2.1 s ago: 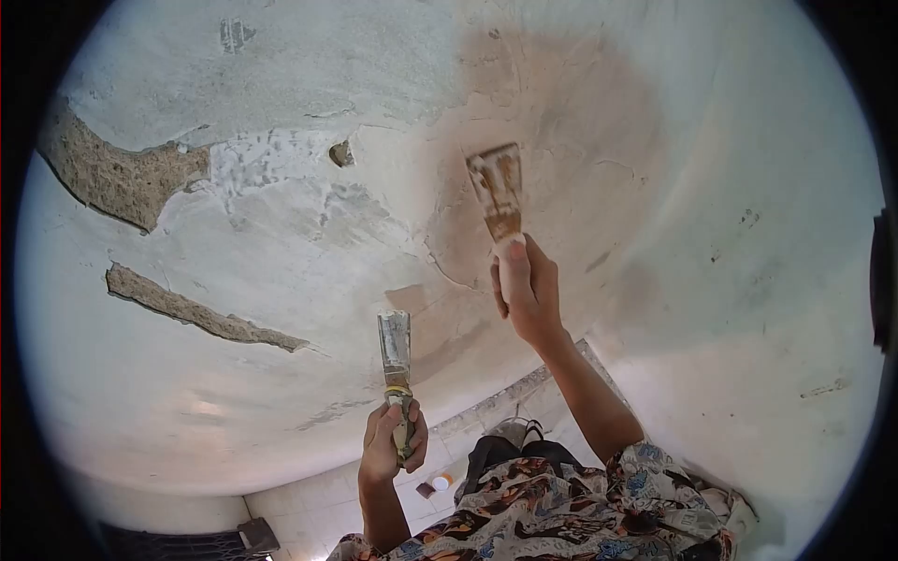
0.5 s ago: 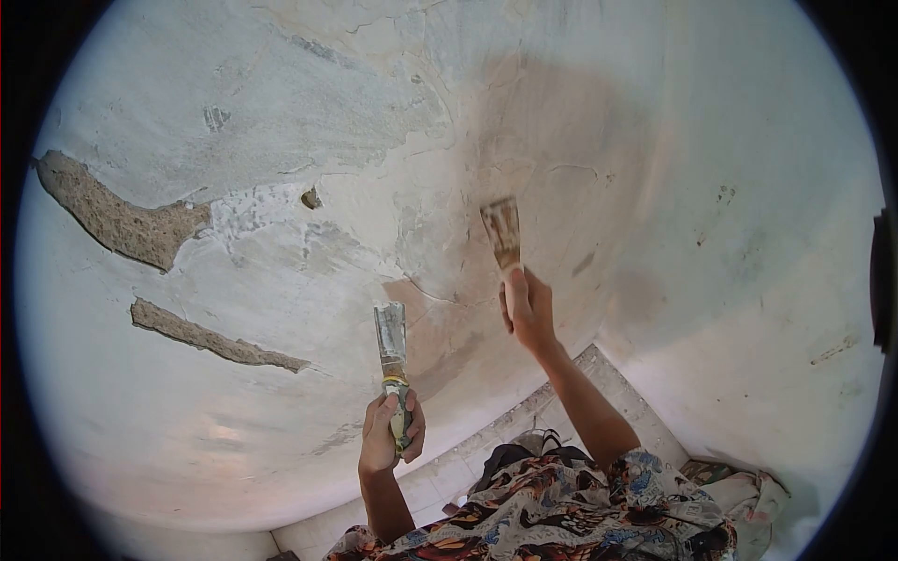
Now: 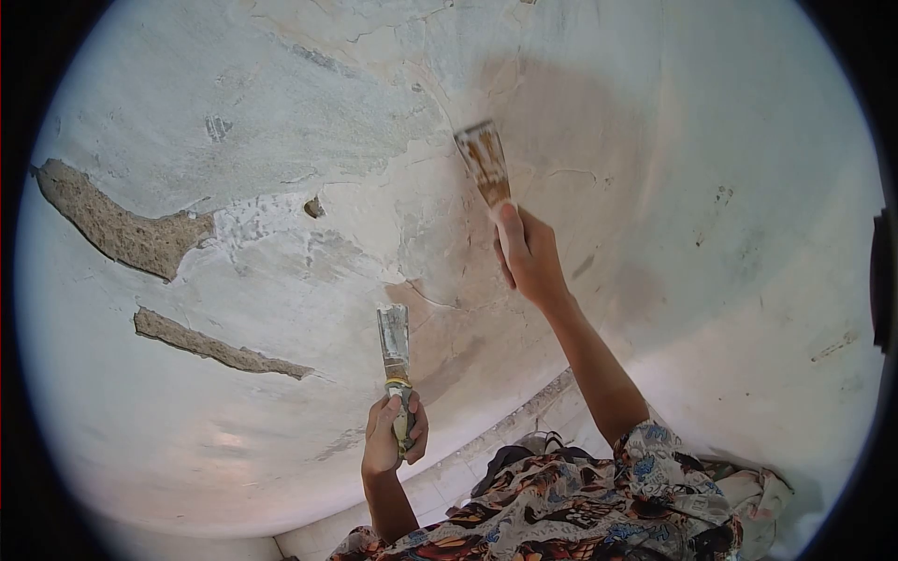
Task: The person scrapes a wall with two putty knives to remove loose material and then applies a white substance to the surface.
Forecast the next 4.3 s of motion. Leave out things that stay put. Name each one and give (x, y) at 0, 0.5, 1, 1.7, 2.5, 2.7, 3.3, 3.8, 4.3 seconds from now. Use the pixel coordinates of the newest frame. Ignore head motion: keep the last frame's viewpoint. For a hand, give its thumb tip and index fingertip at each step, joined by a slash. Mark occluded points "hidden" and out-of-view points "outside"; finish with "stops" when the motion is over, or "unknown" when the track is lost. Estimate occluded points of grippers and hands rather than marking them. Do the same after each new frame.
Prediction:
wide rusty putty knife with white handle: (495, 191) (489, 182) (510, 212) (495, 269) (473, 274) (472, 269) (474, 264) (478, 273) (475, 261)
right hand: (509, 206)/(500, 241) (503, 201)/(494, 241) (523, 227)/(508, 259) (504, 287)/(501, 312) (481, 289)/(490, 314) (481, 284)/(492, 312) (482, 279)/(493, 307) (489, 283)/(494, 311) (486, 273)/(494, 306)

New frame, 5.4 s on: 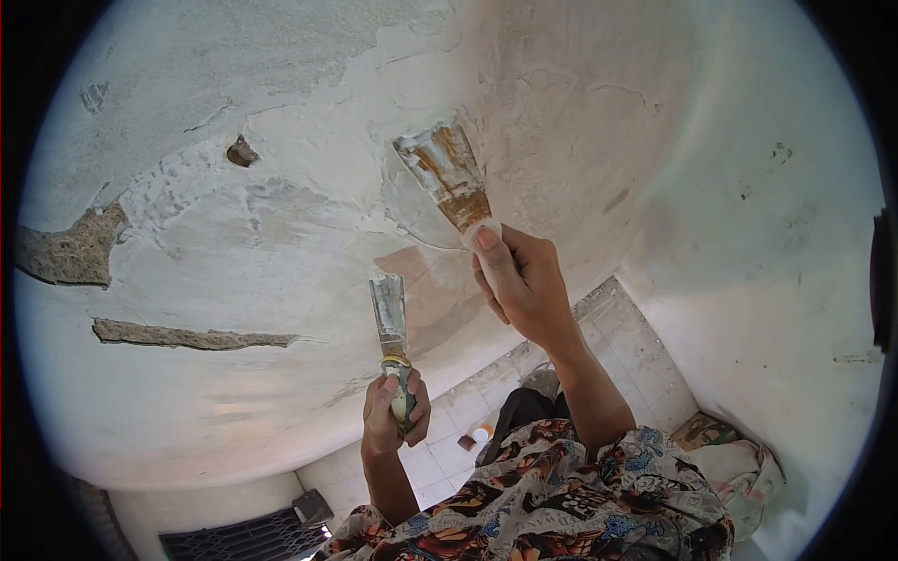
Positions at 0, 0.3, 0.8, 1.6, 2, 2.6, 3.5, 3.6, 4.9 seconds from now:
wide rusty putty knife with white handle: (467, 210) (473, 209) (481, 207) (479, 195) (460, 189) (469, 212) (509, 324) (519, 323) (499, 339)
narrow putty knife with green-yellow handle: (394, 358) (388, 362) (383, 363) (378, 369) (387, 367) (380, 376) (407, 382) (396, 378) (430, 406)
left hand: (385, 374)/(411, 390) (378, 378)/(406, 393) (374, 379)/(404, 395) (370, 383)/(401, 398) (375, 382)/(405, 398) (369, 389)/(400, 404) (400, 399)/(427, 414) (391, 394)/(420, 408) (419, 423)/(444, 440)
right hand: (482, 233)/(487, 282) (485, 229)/(490, 278) (500, 225)/(530, 254) (495, 204)/(524, 246) (481, 208)/(512, 246) (490, 233)/(513, 262) (531, 343)/(527, 315) (540, 345)/(541, 318) (520, 354)/(483, 365)

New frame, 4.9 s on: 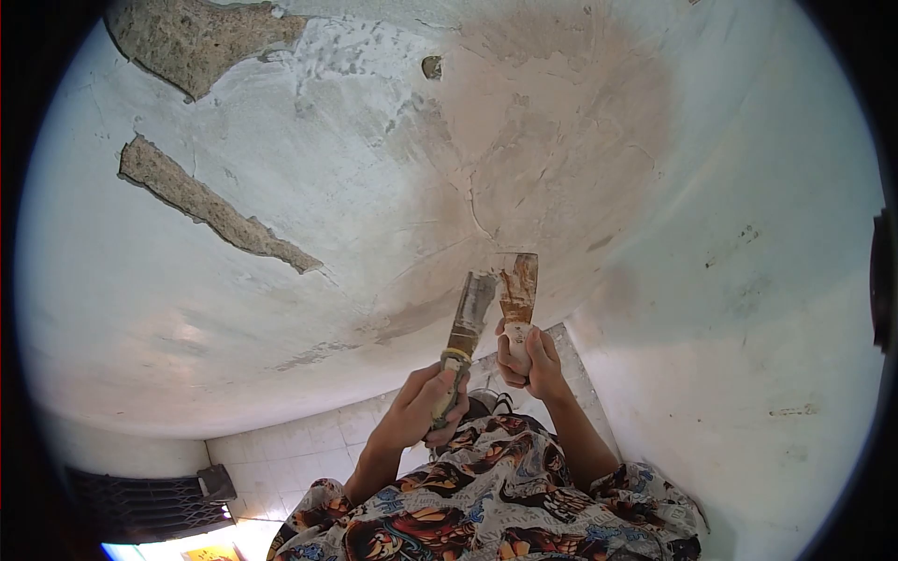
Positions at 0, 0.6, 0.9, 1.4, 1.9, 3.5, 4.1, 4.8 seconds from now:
wide rusty putty knife with white handle: (516, 311) (510, 333) (535, 322) (512, 332) (594, 169) (621, 99) (619, 91) (605, 108)
narrow putty knife with green-yellow handle: (457, 352) (458, 317) (483, 340) (454, 333) (433, 320) hidden (411, 312) (405, 312)
left hand: (447, 365)/(461, 390) (451, 327)/(466, 354) (476, 349)/(483, 374) (447, 344)/(461, 370) (428, 331)/(440, 355) unknown
right hand: (535, 325)/(494, 334) (524, 347)/(497, 354) (554, 329)/(530, 353) (521, 339)/(516, 362) (613, 191)/(588, 191) (648, 117)/(649, 114) (648, 109)/(651, 105) (629, 125)/(629, 127)

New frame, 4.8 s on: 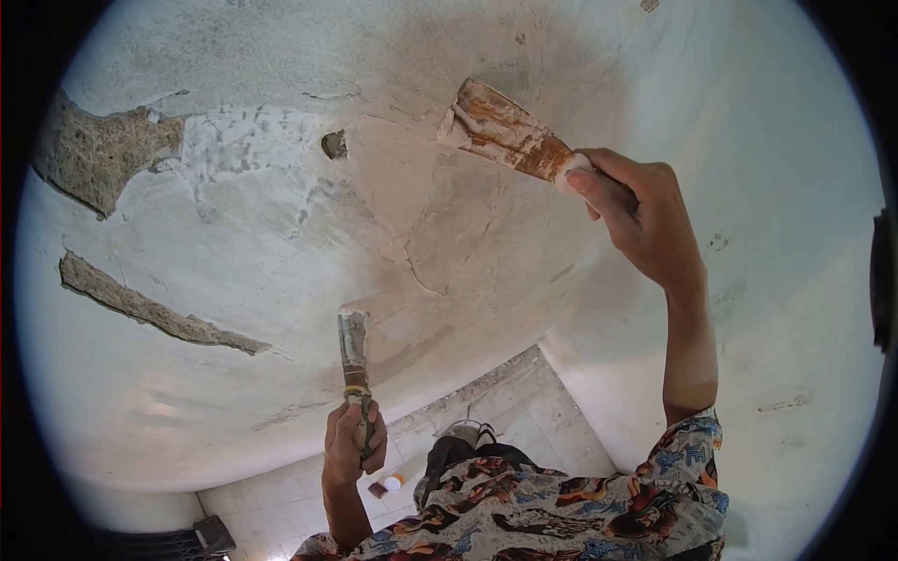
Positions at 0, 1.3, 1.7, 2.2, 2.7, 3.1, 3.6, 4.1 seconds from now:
wide rusty putty knife with white handle: (544, 156) (502, 135) (534, 205) (406, 329) (409, 322) (407, 309) (401, 291) (399, 275)
narrow putty knife with green-yellow handle: (356, 388) (333, 406) (317, 405) (301, 407) (300, 401) (297, 411) (291, 420) (285, 427)
left hand: (350, 403)/(372, 421) (327, 420)/(349, 434) (310, 418)/(336, 435) (295, 417)/(317, 436) (293, 413)/(313, 432) (288, 424)/(311, 441) (282, 433)/(307, 449) (276, 442)/(303, 457)
right hand: (573, 176)/(575, 173) (531, 151)/(534, 166) (549, 233)/(545, 257) (425, 342)/(417, 363) (428, 335)/(422, 359) (423, 323)/(426, 353) (424, 309)/(425, 337) (424, 293)/(430, 331)

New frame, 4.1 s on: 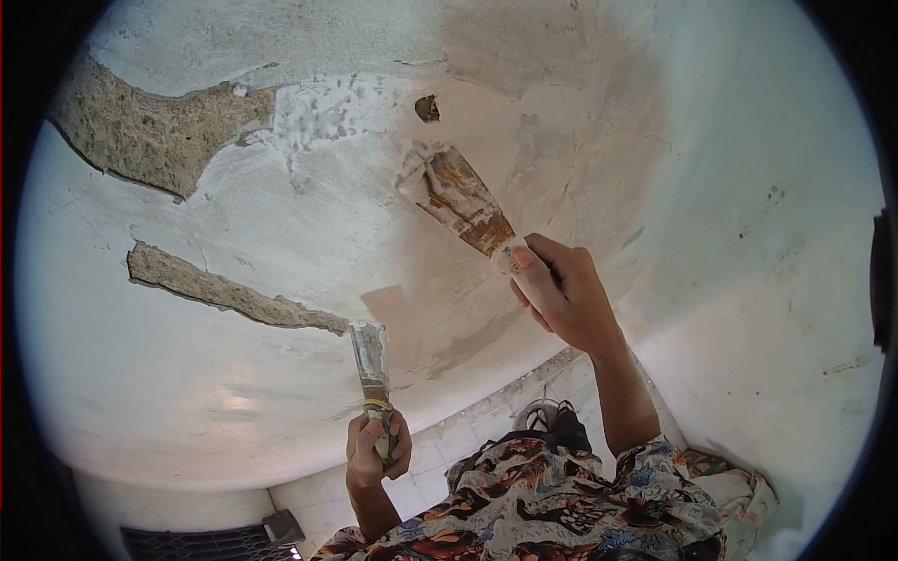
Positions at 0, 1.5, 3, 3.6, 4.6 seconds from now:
wide rusty putty knife with white handle: (491, 234) (469, 338) (484, 345) (464, 363) (473, 345)
narrow putty knife with green-yellow handle: (376, 403) (407, 388) (354, 406) (353, 411) (424, 409)
left hand: (368, 417)/(394, 433) (395, 406)/(425, 425) (347, 419)/(378, 437) (347, 425)/(377, 439) (414, 420)/(441, 439)
right hand: (518, 248)/(525, 288) (478, 361)/(483, 327) (503, 363)/(506, 359) (495, 376)/(485, 346) (479, 388)/(483, 358)

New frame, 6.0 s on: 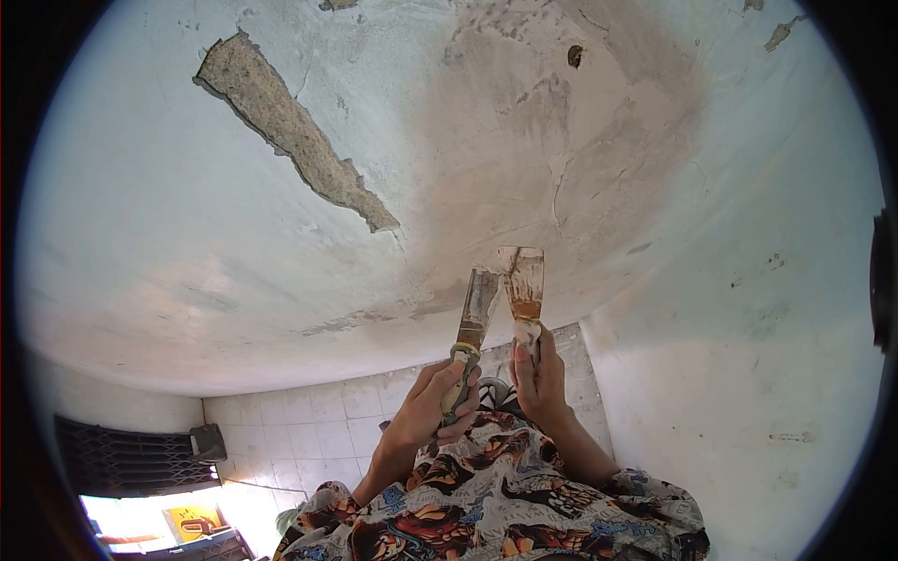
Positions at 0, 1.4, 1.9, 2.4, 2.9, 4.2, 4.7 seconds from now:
wide rusty putty knife with white handle: (526, 310) (511, 308) (497, 322) (484, 343) (499, 327) (549, 308) (548, 311)
narrow putty knife with green-yellow handle: (466, 348) (459, 342) (431, 312) (421, 304) (433, 321) (403, 321) (410, 314)
left hand: (454, 357)/(472, 384) (448, 352)/(461, 380) (426, 327)/(445, 348) (423, 319)/(442, 319) (434, 327)/(446, 317) (401, 340)/(394, 323) (407, 329)/(402, 314)
right hand: (518, 351)/(524, 325) (512, 344)/(512, 322) (504, 357)/(501, 347) (505, 371)/(486, 381) (525, 356)/(502, 373) (578, 337)/(577, 338) (572, 340)/(565, 345)

